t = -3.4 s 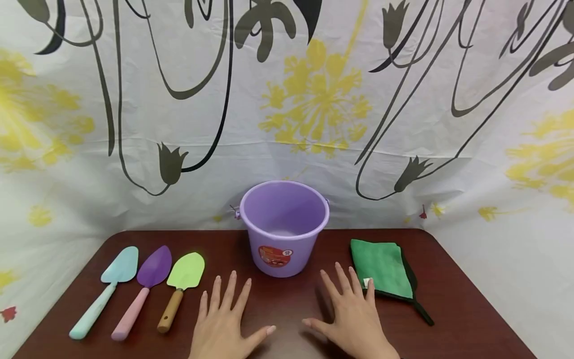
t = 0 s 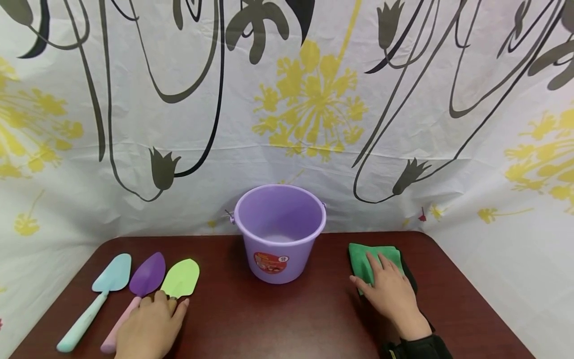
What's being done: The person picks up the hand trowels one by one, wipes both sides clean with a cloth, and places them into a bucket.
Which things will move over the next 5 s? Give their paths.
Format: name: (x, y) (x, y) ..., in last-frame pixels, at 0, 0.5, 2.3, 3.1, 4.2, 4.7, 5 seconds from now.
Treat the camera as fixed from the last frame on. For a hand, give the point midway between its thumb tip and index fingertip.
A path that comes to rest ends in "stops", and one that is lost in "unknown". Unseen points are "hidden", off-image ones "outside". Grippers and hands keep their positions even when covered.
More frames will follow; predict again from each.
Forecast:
lime green trowel with wooden handle: (176, 290) (176, 290) hidden (178, 292) (180, 288) (188, 285) (194, 291)
green cloth with black trim: (381, 265) (381, 265) (380, 266) (380, 266) (376, 271) (370, 272) (367, 271)
right hand: (363, 266) (364, 267) (367, 273) (372, 278) (379, 282) (376, 281) (374, 277)

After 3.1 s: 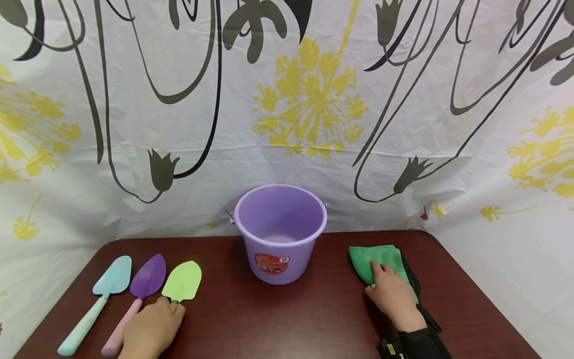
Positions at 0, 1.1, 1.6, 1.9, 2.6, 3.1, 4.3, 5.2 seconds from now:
lime green trowel with wooden handle: (178, 294) (180, 289) (189, 287) (195, 292) (199, 291) (202, 288) (228, 257) (271, 264)
green cloth with black trim: (382, 266) (377, 270) (372, 271) (369, 271) (358, 277) (351, 278) (331, 268) (310, 274)
left hand: (177, 313) (181, 308) (186, 301) (192, 308) (195, 307) (199, 305) (230, 279) (270, 284)
right hand: (374, 277) (381, 282) (378, 281) (376, 277) (370, 268) (360, 262) (341, 249) (317, 262)

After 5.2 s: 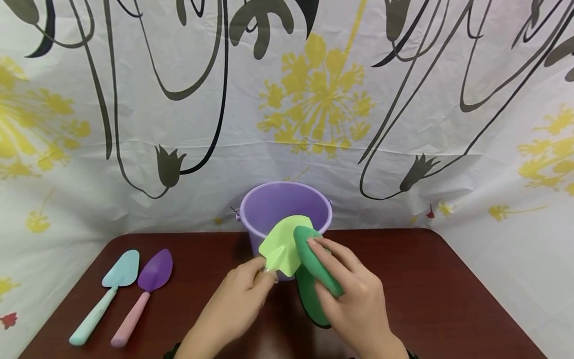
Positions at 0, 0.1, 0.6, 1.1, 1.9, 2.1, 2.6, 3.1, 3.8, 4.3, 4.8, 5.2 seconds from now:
lime green trowel with wooden handle: (276, 260) (278, 261) (272, 254) (271, 255) (280, 265) (281, 268) (284, 272) (279, 267) (270, 261) (274, 263) (281, 270) (285, 274)
green cloth with black trim: (315, 271) (314, 272) (299, 280) (300, 277) (315, 266) (322, 265) (331, 263) (320, 267) (296, 281) (304, 277) (321, 268) (332, 266)
left hand: (275, 281) (276, 281) (269, 281) (268, 281) (281, 285) (282, 288) (282, 292) (280, 286) (266, 287) (274, 288) (281, 292) (284, 296)
right hand: (322, 260) (319, 263) (290, 286) (288, 286) (309, 269) (319, 262) (332, 255) (313, 268) (288, 292) (298, 282) (320, 265) (336, 254)

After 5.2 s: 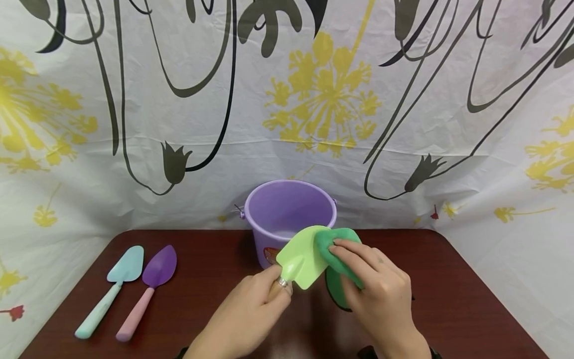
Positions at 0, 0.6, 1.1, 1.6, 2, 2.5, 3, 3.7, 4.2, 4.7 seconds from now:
lime green trowel with wooden handle: (291, 272) (290, 273) (287, 270) (285, 255) (287, 253) (292, 250) (294, 275) (299, 280) (298, 279) (290, 274)
green cloth with black trim: (339, 264) (341, 264) (324, 268) (308, 280) (306, 280) (311, 277) (322, 270) (337, 268) (332, 268) (317, 274)
right hand: (342, 253) (348, 254) (319, 269) (296, 289) (292, 289) (297, 280) (320, 266) (344, 252) (332, 259) (306, 273)

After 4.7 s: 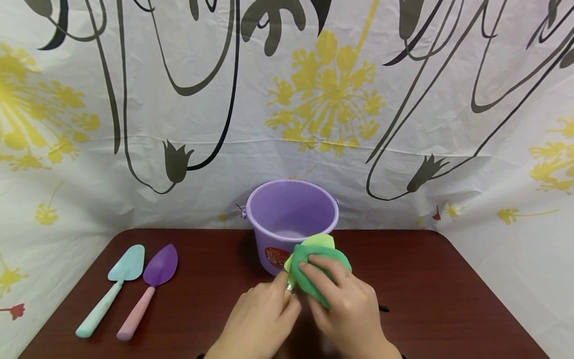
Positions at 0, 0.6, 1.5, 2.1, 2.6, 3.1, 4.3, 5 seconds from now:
lime green trowel with wooden handle: (292, 274) (301, 254) (300, 282) (307, 287) (307, 285) (305, 282) (301, 278) (299, 277)
green cloth with black trim: (320, 274) (315, 280) (325, 278) (343, 272) (349, 276) (353, 277) (353, 278) (349, 280)
left hand: (292, 302) (297, 296) (298, 306) (303, 309) (302, 307) (301, 304) (300, 299) (298, 298)
right hand: (309, 273) (298, 286) (320, 274) (344, 259) (356, 248) (364, 240) (367, 237) (362, 240)

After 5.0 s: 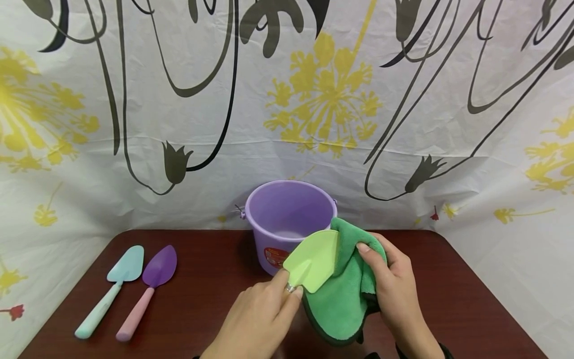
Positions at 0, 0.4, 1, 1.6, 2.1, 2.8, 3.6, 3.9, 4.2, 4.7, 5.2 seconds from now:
green cloth with black trim: (347, 279) (345, 279) (343, 280) (341, 281) (340, 282) (336, 282) (335, 282) (335, 282) (340, 280) (347, 277) (355, 275)
right hand: (360, 240) (359, 239) (356, 242) (355, 242) (353, 241) (351, 241) (348, 243) (349, 242) (353, 241) (363, 240) (372, 238)

